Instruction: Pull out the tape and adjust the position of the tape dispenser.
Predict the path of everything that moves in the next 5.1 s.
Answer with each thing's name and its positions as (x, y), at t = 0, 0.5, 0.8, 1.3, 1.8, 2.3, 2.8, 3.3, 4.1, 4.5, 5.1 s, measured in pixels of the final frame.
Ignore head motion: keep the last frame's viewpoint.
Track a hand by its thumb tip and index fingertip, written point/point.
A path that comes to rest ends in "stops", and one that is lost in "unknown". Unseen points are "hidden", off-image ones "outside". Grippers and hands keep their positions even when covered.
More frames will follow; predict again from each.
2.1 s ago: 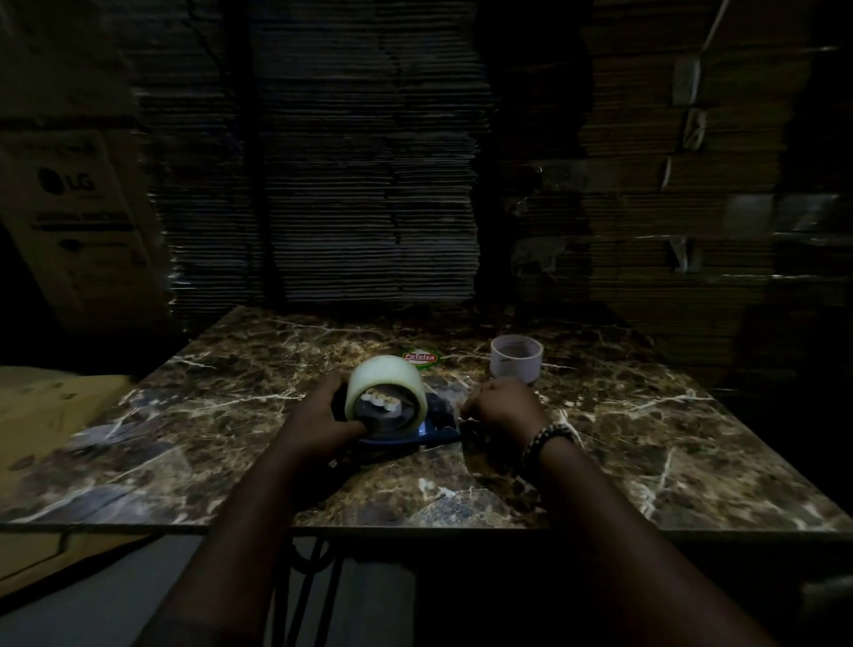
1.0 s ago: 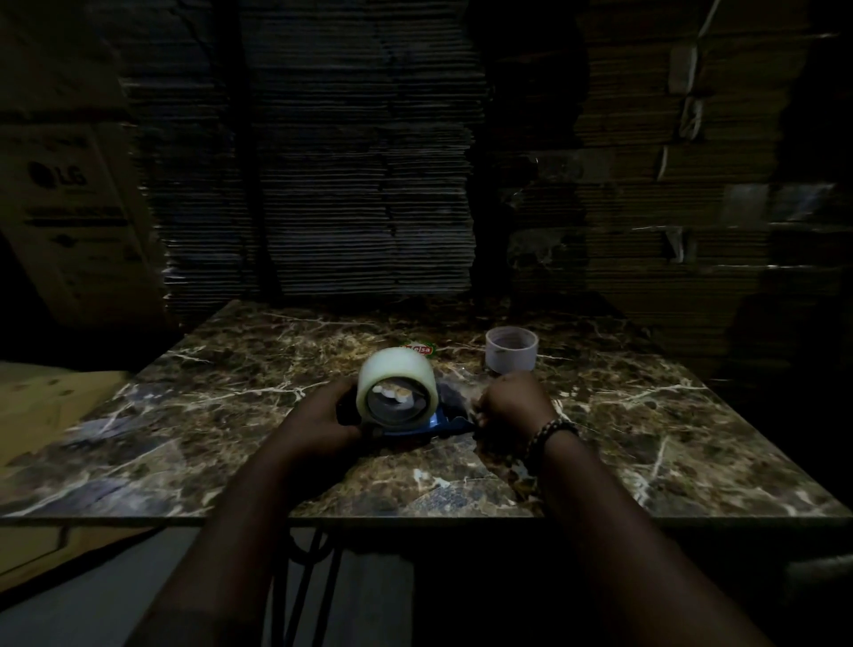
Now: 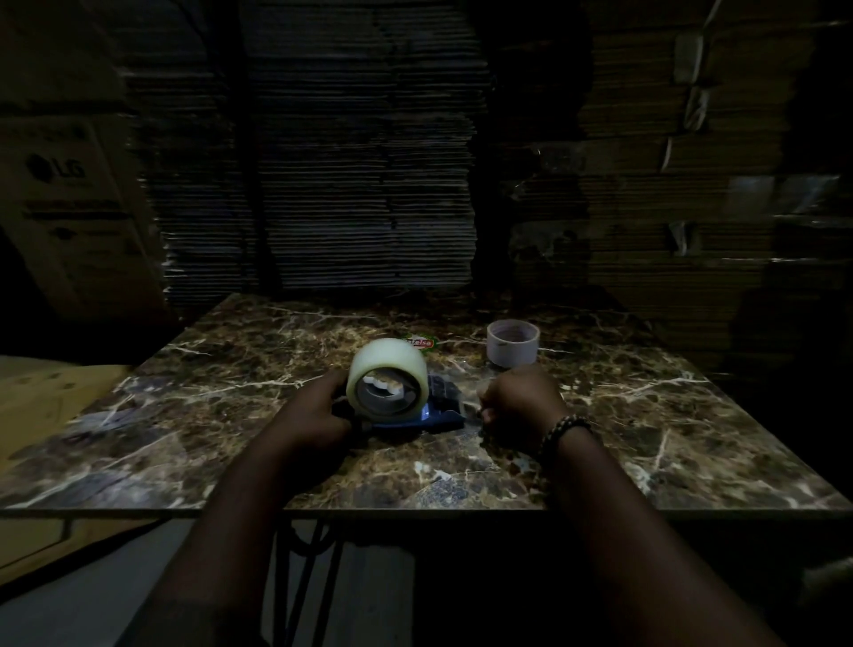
blue tape dispenser with clear tape roll: (397, 392) (397, 392) (405, 398) (408, 395) (402, 390) (397, 389) (395, 387) (378, 384) (383, 383) (400, 389) (399, 389)
left hand: (365, 430)/(371, 380) (389, 402)/(358, 326) (447, 372)/(443, 320) (419, 396)/(435, 358) (404, 397)/(409, 353) (401, 391)/(400, 349) (397, 389)/(394, 347) (379, 385)/(369, 344) (386, 386)/(376, 342) (402, 396)/(382, 337) (400, 403)/(380, 340)
right hand: (484, 395)/(484, 398) (483, 395)/(482, 389) (482, 400)/(484, 397) (486, 394)/(490, 403) (476, 394)/(479, 389) (466, 389)/(461, 382) (462, 388)/(452, 375) (435, 374)/(425, 374) (484, 388)/(481, 386) (503, 387)/(504, 395) (480, 405)/(514, 385)

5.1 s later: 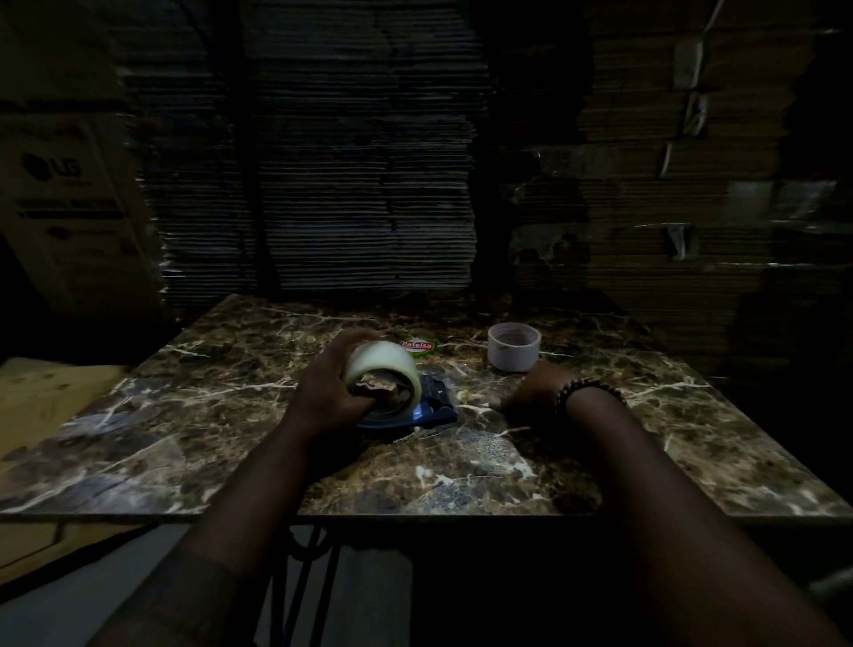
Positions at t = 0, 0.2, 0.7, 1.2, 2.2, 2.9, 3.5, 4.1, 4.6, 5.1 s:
blue tape dispenser with clear tape roll: (393, 391) (392, 391) (388, 391) (385, 390) (384, 390) (387, 388) (389, 386) (392, 383) (386, 383) (375, 385)
left hand: (395, 405)/(374, 342) (390, 402)/(373, 340) (383, 436)/(363, 344) (386, 437)/(372, 360) (391, 440)/(374, 365) (384, 436)/(366, 363) (376, 436)/(368, 361) (371, 430)/(365, 363) (369, 434)/(368, 378) (367, 429)/(361, 363)
right hand: (475, 408)/(510, 388) (501, 397)/(519, 385) (439, 383)/(453, 397) (439, 384)/(455, 403) (437, 378)/(446, 393) (462, 387)/(456, 391) (475, 388)/(465, 387) (487, 399)/(481, 388) (477, 389)/(470, 394) (457, 394)/(466, 400)

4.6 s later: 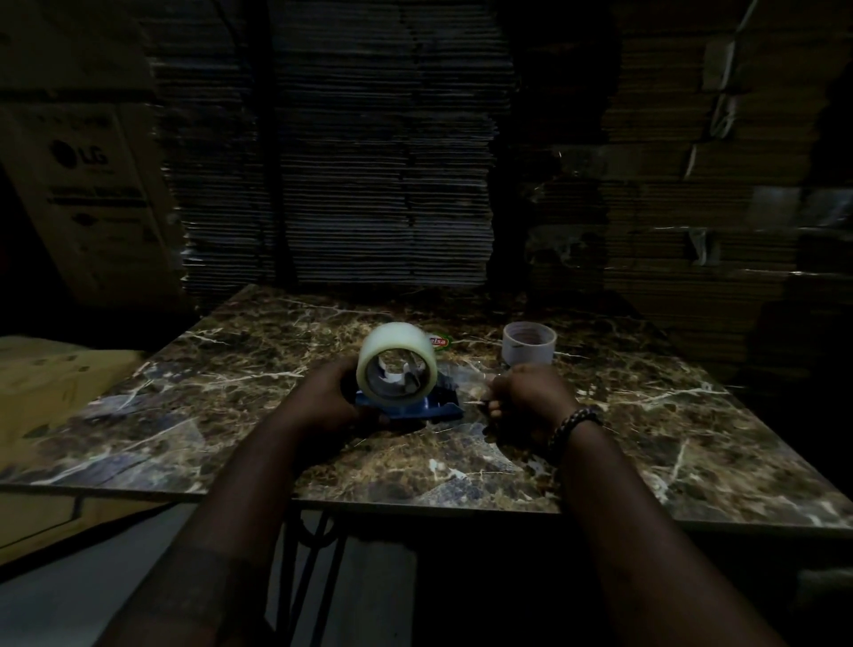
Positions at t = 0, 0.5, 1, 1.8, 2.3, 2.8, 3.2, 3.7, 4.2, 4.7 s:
blue tape dispenser with clear tape roll: (404, 376) (393, 378) (387, 374) (385, 374) (385, 373) (385, 375) (383, 374) (383, 374) (390, 373) (391, 373)
left hand: (385, 426)/(386, 370) (384, 421)/(380, 355) (383, 420)/(377, 355) (376, 422)/(381, 366) (384, 421)/(379, 362) (384, 421)/(378, 364) (379, 419)/(375, 370) (380, 418)/(379, 375) (393, 419)/(380, 368) (394, 420)/(379, 365)
right hand: (494, 386)/(487, 390) (474, 391)/(483, 397) (463, 381)/(474, 399) (451, 383)/(466, 397) (458, 390)/(464, 401) (459, 389)/(462, 400) (458, 390)/(463, 407) (457, 391)/(461, 405) (461, 397)/(469, 410) (522, 389)/(553, 397)

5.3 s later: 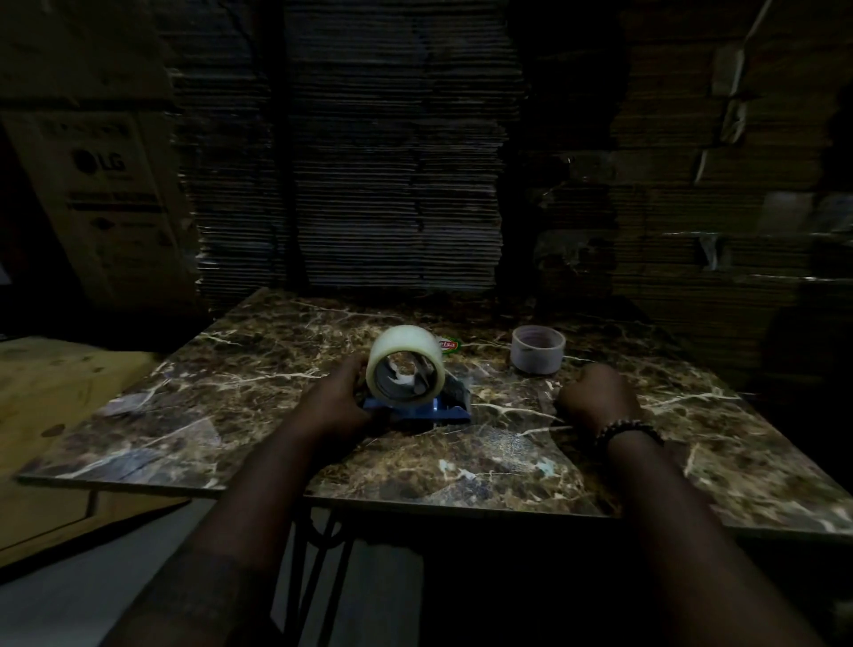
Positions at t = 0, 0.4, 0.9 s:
blue tape dispenser with clear tape roll: (412, 379) (419, 377) (430, 374)
left hand: (401, 424)/(389, 361) (416, 415)/(390, 352) (422, 407)/(404, 352)
right hand: (557, 395)/(572, 401) (540, 375)/(547, 377) (513, 387)/(517, 381)

